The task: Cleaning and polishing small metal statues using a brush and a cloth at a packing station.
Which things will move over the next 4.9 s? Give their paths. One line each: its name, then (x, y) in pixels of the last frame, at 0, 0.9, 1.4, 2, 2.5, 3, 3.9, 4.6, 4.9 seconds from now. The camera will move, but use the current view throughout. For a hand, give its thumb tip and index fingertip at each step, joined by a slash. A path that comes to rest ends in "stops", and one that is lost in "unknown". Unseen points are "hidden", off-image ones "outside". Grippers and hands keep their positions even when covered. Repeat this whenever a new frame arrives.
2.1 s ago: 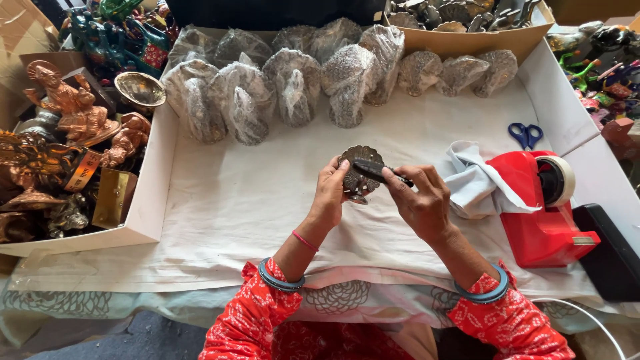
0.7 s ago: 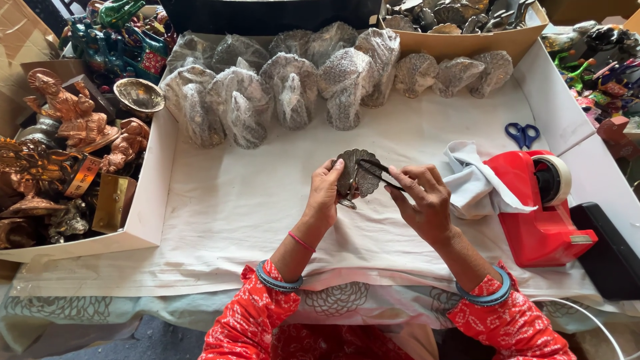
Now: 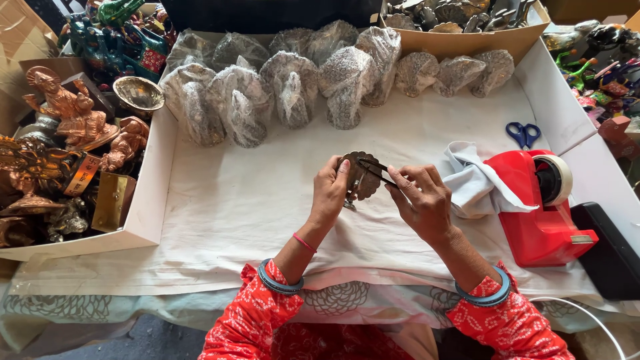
small metal peacock statue: (360, 177) (360, 181) (354, 170) (360, 169) (349, 176) (348, 176) (364, 202) (360, 185) (358, 177)
black scrub brush: (380, 174) (376, 177) (383, 183) (389, 180) (380, 190) (386, 185) (373, 182) (418, 159) (423, 177)
left hand: (346, 160)/(354, 164) (354, 168)/(364, 166) (348, 163)/(349, 159) (354, 167)/(353, 164) (331, 157)/(343, 162) (328, 154)/(341, 158) (335, 157)/(371, 180) (339, 158)/(356, 173) (335, 154)/(349, 164)
right hand: (388, 186)/(389, 167) (383, 188)/(383, 171) (382, 195)/(389, 174) (389, 191)/(396, 169) (381, 202)/(382, 178) (389, 198)/(388, 174) (388, 194)/(382, 173) (418, 173)/(423, 153) (441, 168)/(451, 149)

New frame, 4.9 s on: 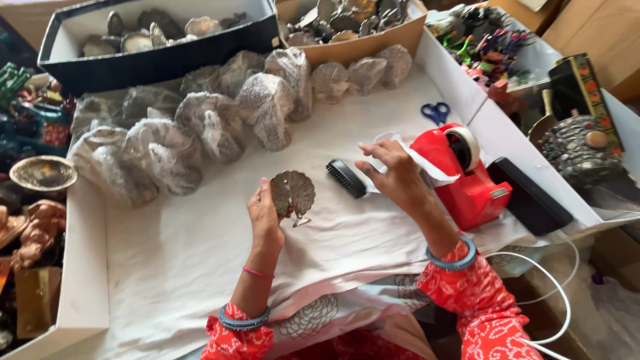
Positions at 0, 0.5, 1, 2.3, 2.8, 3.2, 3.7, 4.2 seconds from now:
small metal peacock statue: (293, 195) (293, 195) (295, 195) (295, 184) (286, 192) (294, 192) (283, 188) (304, 168)
white polishing cloth: (415, 163) (415, 163) (415, 163) (402, 166) (294, 170) (307, 171) (303, 185) (333, 171)
left hand: (264, 180)/(280, 185) (266, 180)/(280, 184) (268, 179)/(284, 184) (276, 179)/(286, 181) (271, 182)/(284, 176) (279, 183)/(293, 179) (268, 181)/(281, 177) (297, 182)/(303, 174)
right hand: (358, 168)/(362, 148) outside unknown

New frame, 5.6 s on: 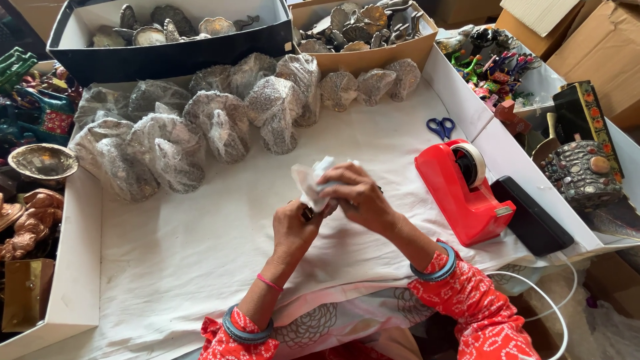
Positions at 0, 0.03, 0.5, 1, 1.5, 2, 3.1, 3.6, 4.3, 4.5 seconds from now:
small metal peacock statue: (308, 210) (308, 208) (304, 210) (308, 203) (309, 202) (307, 210) (303, 175) (303, 177) (309, 183) (306, 210)
white polishing cloth: (316, 182) (318, 178) (320, 182) (330, 174) (329, 174) (326, 176) (324, 188) (323, 184) (331, 164) (308, 182)
left hand: (329, 208)/(316, 208) (327, 207)/(315, 205) (321, 208)/(309, 207) (325, 206)/(310, 206) (324, 206)/(313, 201) (325, 207)/(313, 205) (308, 191)/(307, 187) (307, 190)/(313, 190) (313, 195)/(311, 187) (320, 205)/(313, 206)
right hand: (333, 200)/(323, 199) (333, 194)/(326, 192) (336, 201)/(322, 202) (344, 191)/(331, 192) (341, 190)/(330, 188) (335, 199)/(323, 198) (332, 201)/(322, 181) (332, 200)/(322, 179) (345, 189)/(332, 176) (325, 206)/(312, 195)

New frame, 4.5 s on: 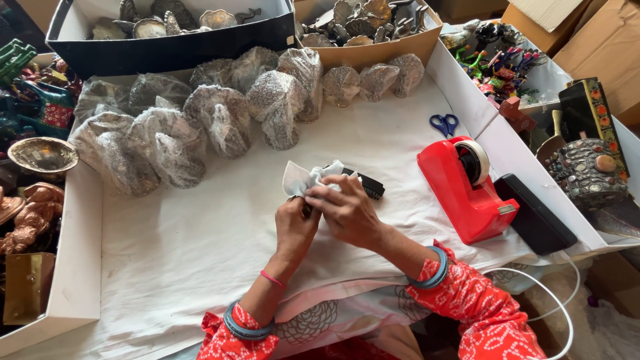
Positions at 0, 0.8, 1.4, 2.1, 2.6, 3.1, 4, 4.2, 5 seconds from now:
small metal peacock statue: (306, 207) (305, 169) (312, 163) (313, 174) (309, 176) (313, 176) (312, 174) (309, 170) (334, 183)
white polishing cloth: (308, 179) (324, 181) (308, 192) (328, 168) (326, 170) (336, 185) (337, 166) (320, 182) (343, 222)
left hand: (320, 202)/(313, 203) (307, 189)/(311, 180) (311, 194)/(314, 187) (307, 200)/(315, 180) (304, 200)/(313, 183) (304, 197)/(312, 184) (311, 197)/(319, 189) (308, 192)/(315, 184) (325, 196)/(322, 185)
right hand: (325, 203)/(312, 192) (330, 193)/(324, 174) (326, 205)/(307, 186) (344, 183)/(331, 164) (337, 193)/(324, 172) (348, 191)/(336, 182) (345, 188)/(331, 172) (330, 211)/(316, 190) (336, 184)/(334, 172)

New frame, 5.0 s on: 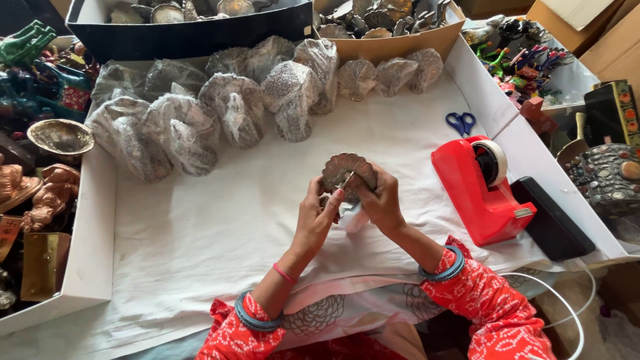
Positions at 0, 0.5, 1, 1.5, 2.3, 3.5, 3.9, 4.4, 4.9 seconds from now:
small metal peacock statue: (347, 177) (336, 188) (322, 178) (329, 179) (305, 185) (309, 166) (316, 168) (311, 180) (300, 175)
white polishing cloth: (354, 217) (349, 178) (315, 204) (323, 204) (323, 212) (334, 198) (344, 206) (342, 213) (332, 211)
left hand: (338, 190)/(335, 179) (326, 183)/(337, 184) (325, 194)/(334, 188) (332, 199)/(341, 198) (308, 184)/(312, 160) (302, 178)/(307, 171) (308, 181)/(313, 168) (308, 177)/(326, 186) (299, 177)/(312, 177)
right hand: (349, 178)/(347, 167) (357, 186)/(353, 171) (332, 222)/(319, 213) (339, 217)/(328, 210) (335, 225)/(319, 218) (332, 202)/(335, 191) (337, 186)/(339, 173) (334, 195)/(336, 185) (342, 202)/(331, 183)

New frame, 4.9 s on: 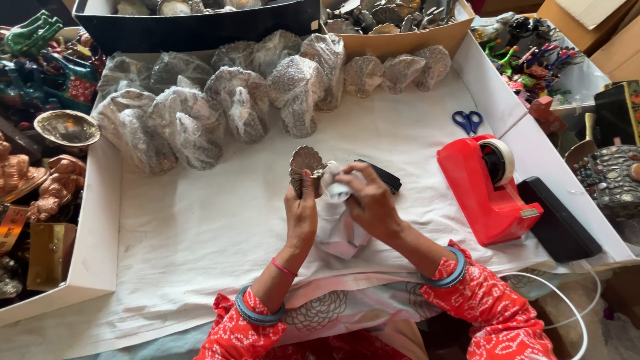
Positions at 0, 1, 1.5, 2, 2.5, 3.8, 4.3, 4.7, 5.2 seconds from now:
small metal peacock statue: (306, 171) (319, 193) (318, 191) (322, 187) (324, 198) (313, 167) (328, 171) (327, 179) (338, 197)
white polishing cloth: (337, 208) (341, 200) (342, 202) (353, 190) (339, 185) (339, 189) (336, 195) (374, 171) (425, 137)
left hand: (305, 173)/(318, 174) (299, 169)/(332, 183) (294, 169)/(324, 181) (292, 170)/(325, 180) (301, 171)/(333, 184) (316, 187)/(311, 161) (327, 200)/(325, 157) (323, 184)/(326, 171) (314, 177)/(330, 187)
right hand: (348, 199)/(337, 180) (341, 195)/(340, 177) (347, 197)/(336, 178) (355, 185)/(350, 176) (340, 200)/(333, 193) (342, 204)/(332, 183) (342, 209)/(327, 194) (401, 165)/(395, 144) (446, 130)/(459, 108)

